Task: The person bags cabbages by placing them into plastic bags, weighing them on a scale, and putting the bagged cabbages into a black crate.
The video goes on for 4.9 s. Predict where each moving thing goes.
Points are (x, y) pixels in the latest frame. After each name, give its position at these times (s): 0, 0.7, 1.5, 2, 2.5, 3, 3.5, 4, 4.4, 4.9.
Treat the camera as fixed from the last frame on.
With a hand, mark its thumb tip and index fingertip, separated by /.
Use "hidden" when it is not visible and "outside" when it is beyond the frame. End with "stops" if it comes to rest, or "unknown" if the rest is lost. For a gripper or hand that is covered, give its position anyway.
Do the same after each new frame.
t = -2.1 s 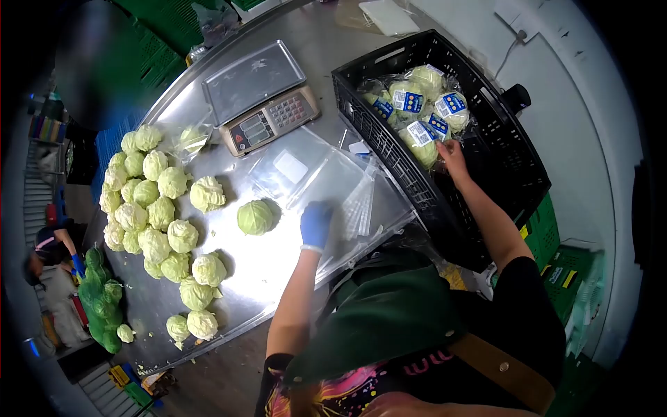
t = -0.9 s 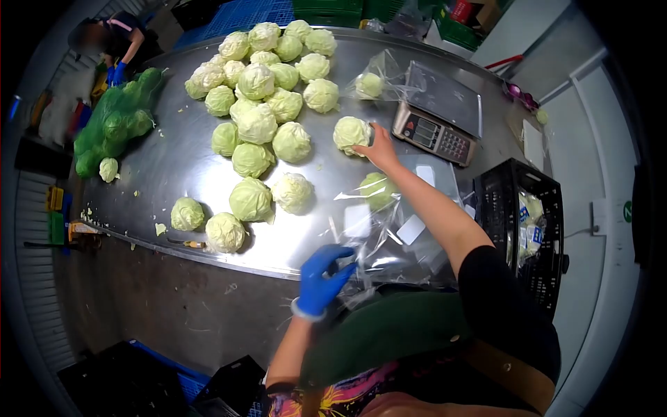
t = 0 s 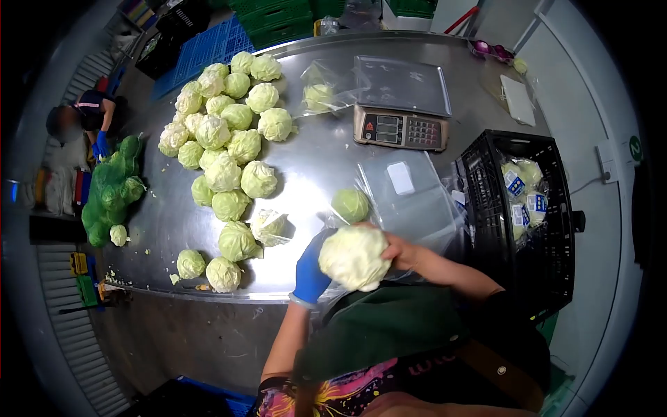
pale green cabbage: (354, 257) (341, 267) (333, 281) (333, 281) (333, 281) (333, 281) (333, 281) (333, 281) (333, 281) (320, 288)
clear plastic bag with label: (307, 240) (348, 265) (337, 304) (345, 306) (338, 316) (332, 320) (329, 320) (333, 315) (326, 296) (312, 296)
left hand: (334, 260)/(326, 234) (328, 285)/(336, 259) (311, 332)/(301, 312) (323, 341)/(310, 327) (322, 345)/(315, 328) (316, 336)/(303, 319) (322, 343)/(306, 323) (296, 338)/(278, 323) (304, 320)/(311, 315) (295, 297)/(311, 293)
right hand: (380, 258)/(352, 228) (354, 280)/(361, 260) (371, 318)/(377, 314) (346, 364)/(343, 357) (334, 363)/(333, 355) (354, 377)/(355, 368) (347, 379)/(349, 369) (413, 309)/(404, 298) (356, 292)/(351, 297) (324, 299)/(309, 286)

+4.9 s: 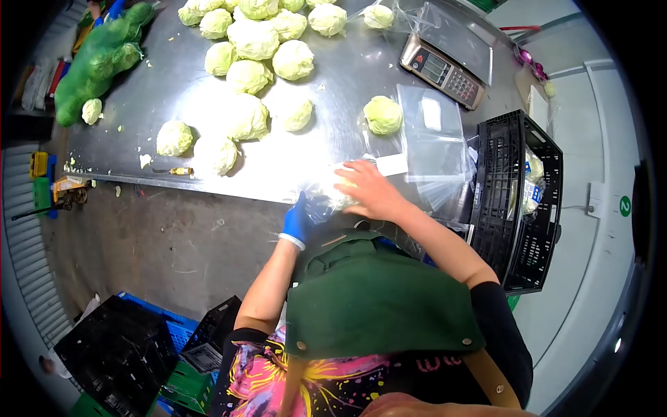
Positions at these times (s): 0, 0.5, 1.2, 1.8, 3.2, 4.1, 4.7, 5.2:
pale green cabbage: (336, 188) (349, 173) (545, 225) (523, 226) stops
pale green cabbage: (291, 111) (291, 111) (291, 111) (291, 111) (291, 111) (291, 111) (295, 106) (466, 58)
clear plastic bag with label: (329, 193) (346, 175) (552, 216) (523, 226) stops
clear plastic bag with label: hidden hidden hidden hidden (323, 156) (333, 156) (288, 181) (350, 141)
left hand: (302, 193)/(319, 194) (329, 166)/(333, 155) (441, 174)/(441, 165) (380, 183)/(380, 178) (317, 161)/(303, 151) (296, 166)/(295, 161) (284, 203)/(289, 189) (336, 155)/(351, 137)
right hand: (352, 194)/(345, 172) (354, 176)/(361, 149) (562, 234)/(555, 217) (525, 231)/(526, 235) (344, 173)/(351, 135) (372, 151)/(369, 123) (285, 111)/(299, 86) (478, 55)/(473, 54)

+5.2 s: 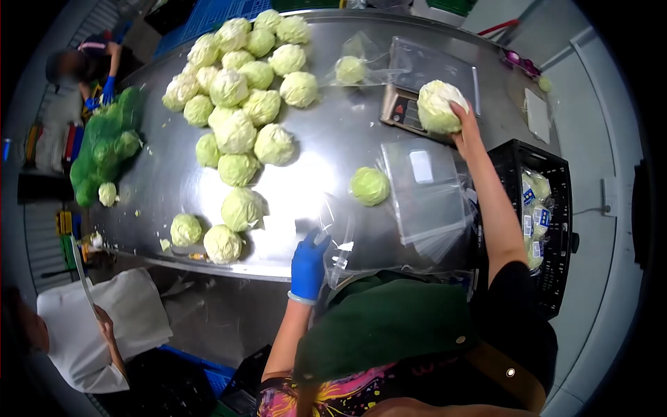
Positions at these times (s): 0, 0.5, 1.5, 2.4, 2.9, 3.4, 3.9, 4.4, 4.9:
pale green cabbage: (441, 106) (451, 81) (442, 108) (343, 249) (322, 237) (315, 273) (329, 278) stops
clear plastic bag with label: (328, 238) (339, 221) (338, 222) (319, 243) (301, 240) (330, 287) (335, 308) (338, 298) (339, 298)
left hand: (317, 254)/(328, 235) (334, 242)/(336, 221) (344, 241)/(342, 225) (328, 266)/(325, 237) (326, 273)/(329, 252) (308, 300)/(309, 293) (325, 320)/(322, 308) (320, 316)/(323, 309) (329, 328)/(332, 320)
right hand: (452, 103)/(449, 97) (427, 84)/(429, 54) (464, 109)/(442, 102) (354, 266)/(361, 235) (342, 238)/(345, 220) (374, 282)/(367, 270) (366, 334)/(355, 328) (351, 352)/(350, 348) (339, 344)/(338, 338)

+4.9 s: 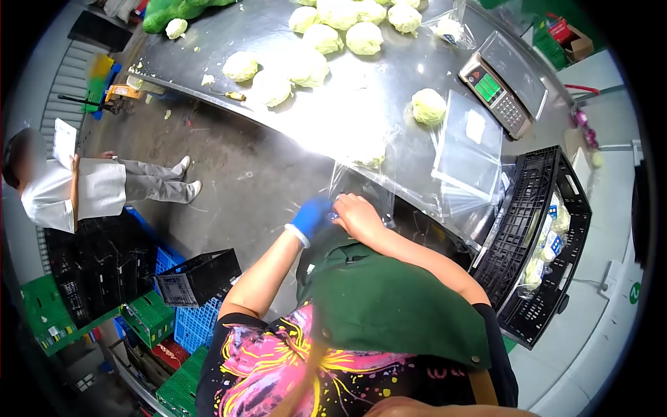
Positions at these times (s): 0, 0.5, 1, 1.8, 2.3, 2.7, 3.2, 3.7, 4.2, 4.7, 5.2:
pale green cabbage: (366, 147) (366, 147) (366, 147) (366, 147) (366, 147) (366, 147) (366, 147) (366, 147) (366, 147) (368, 145) (374, 131)
clear plastic bag with label: (363, 170) (359, 169) (359, 169) (360, 169) (358, 172) (361, 174) (363, 175) (361, 183) (364, 176) (357, 151) (371, 134)
left hand: (332, 204)/(339, 199) (333, 205)/(339, 201) (332, 204)/(339, 201) (335, 206)/(341, 203) (325, 203)/(335, 205) (326, 206)/(337, 209) (332, 217)/(338, 216) (319, 213)/(323, 202) (328, 190)/(344, 179) (334, 137)/(346, 149) (353, 116)/(361, 116)
right hand: (336, 220)/(339, 212) (335, 219)/(339, 210) (335, 222)/(337, 212) (337, 221)/(340, 215) (339, 217)/(340, 211) (335, 227)/(336, 220) (337, 226)/(338, 221) (445, 309)/(444, 307) (394, 187)/(389, 180) (385, 152)/(384, 132) (380, 126)/(384, 120)

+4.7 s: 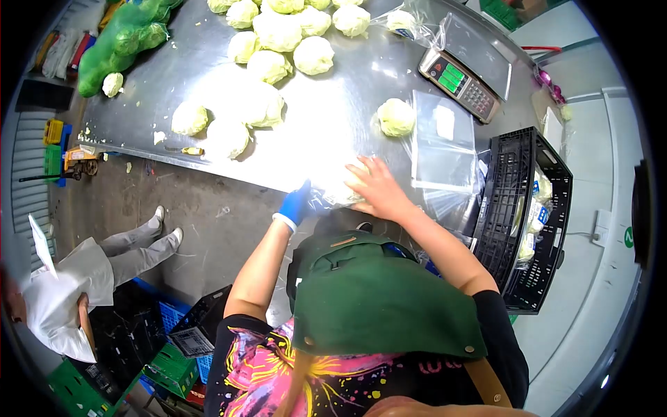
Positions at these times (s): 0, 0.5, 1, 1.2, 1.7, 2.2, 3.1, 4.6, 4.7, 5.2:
pale green cabbage: (346, 183) (347, 163) (178, 108) (148, 103) (160, 114) stops
pale green cabbage: (314, 55) (314, 55) (314, 55) (314, 55) (315, 56) (366, 86) (463, 203) (356, 160) (349, 157) (348, 184)
clear plastic bag with label: (336, 190) (345, 166) (175, 109) (144, 103) (158, 115) stops
clear plastic bag with label: hidden (444, 145) (444, 145) (444, 145) (444, 145) (444, 145) (433, 142) (363, 159) (359, 166) (342, 203)
left hand: (308, 180)/(323, 188) (323, 154)/(330, 149) (154, 118)/(166, 102) (134, 99)/(140, 90) (148, 107)/(156, 105) (308, 102)/(301, 89) (445, 164)/(447, 162) (352, 182)/(380, 155) (344, 176)/(376, 150) (311, 237)/(303, 209)
right hand: (366, 191)/(361, 172) (354, 161)/(355, 148) (299, 140)/(296, 106) (376, 120)/(391, 95) (308, 67)/(333, 41) (378, 73)/(381, 62) (493, 211)/(477, 192) (382, 177)/(402, 156) (381, 173)/(392, 156) (387, 233)/(396, 232)

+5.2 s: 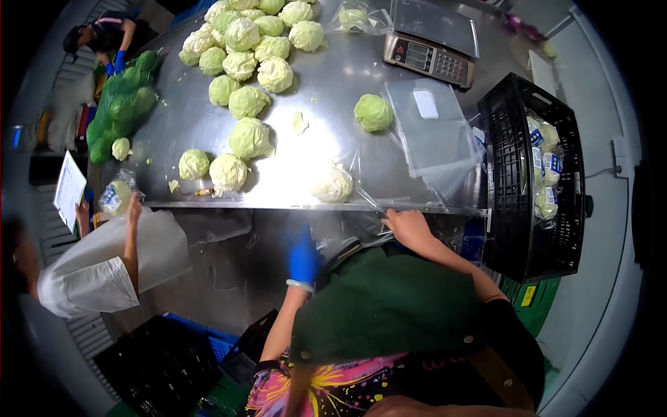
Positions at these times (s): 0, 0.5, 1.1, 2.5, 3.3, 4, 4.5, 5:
pale green cabbage: (331, 182) (331, 182) (331, 182) (331, 182) (345, 185) (337, 175) (170, 184) (167, 182)
clear plastic bag with label: (339, 206) (346, 215) (346, 216) (347, 215) (338, 189) (330, 175) (167, 184) (164, 186)
left hand: (316, 245)/(302, 220) (322, 249)/(314, 237) (324, 251)/(313, 236) (319, 259)/(308, 230) (303, 195)/(310, 198) (303, 167)/(315, 166) (169, 190)/(167, 178) (161, 188)/(166, 186)
right hand: (385, 224)/(394, 221) (340, 267)/(339, 261) (331, 266)/(334, 256) (469, 267)/(467, 264) (367, 164)/(369, 173) (329, 156)/(334, 158) (254, 184)/(252, 172) (397, 168)/(400, 167)

